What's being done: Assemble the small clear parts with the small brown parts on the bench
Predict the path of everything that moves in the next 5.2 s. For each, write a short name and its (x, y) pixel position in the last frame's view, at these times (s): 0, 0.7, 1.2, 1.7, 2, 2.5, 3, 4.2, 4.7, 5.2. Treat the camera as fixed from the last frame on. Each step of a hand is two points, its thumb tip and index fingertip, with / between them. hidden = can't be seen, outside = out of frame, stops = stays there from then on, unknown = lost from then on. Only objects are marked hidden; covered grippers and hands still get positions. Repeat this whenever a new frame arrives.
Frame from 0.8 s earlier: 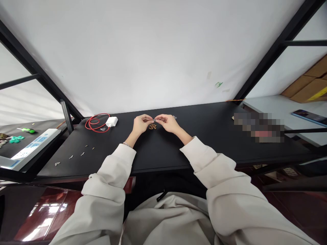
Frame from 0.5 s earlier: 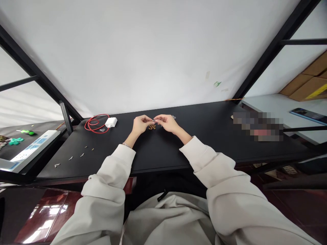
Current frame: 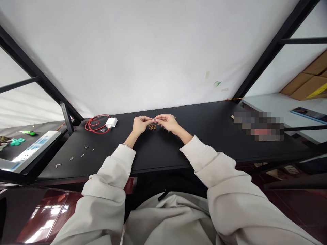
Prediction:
left hand: (155, 120)/(153, 120) (154, 119)/(153, 118) (155, 120)/(153, 119) (157, 125)/(155, 118) stops
right hand: (155, 120)/(154, 120) (154, 122)/(155, 120) (155, 123)/(156, 122) (154, 123)/(157, 121) (153, 123)/(156, 121) (153, 124)/(154, 123) (153, 124)/(155, 124) (153, 131)/(151, 120) stops

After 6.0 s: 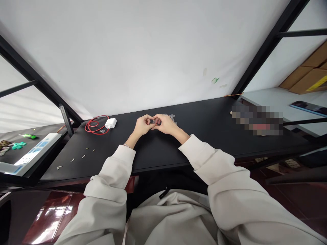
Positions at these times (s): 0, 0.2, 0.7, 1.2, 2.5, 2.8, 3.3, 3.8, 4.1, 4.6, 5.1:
left hand: (155, 124)/(152, 121) (155, 125)/(152, 121) (155, 125)/(152, 121) (156, 124)/(152, 121) (157, 123)/(154, 119) (157, 123)/(154, 119) (155, 120)/(153, 115) (153, 118)/(154, 115) (151, 117)/(153, 116) (152, 116)/(152, 119) (155, 121)/(152, 119)
right hand: (152, 128)/(153, 122) (152, 128)/(153, 122) (152, 128)/(153, 122) (152, 128)/(153, 122) (153, 119)/(153, 121) (153, 119)/(154, 121) (154, 117)/(156, 119) (153, 120)/(154, 123) stops

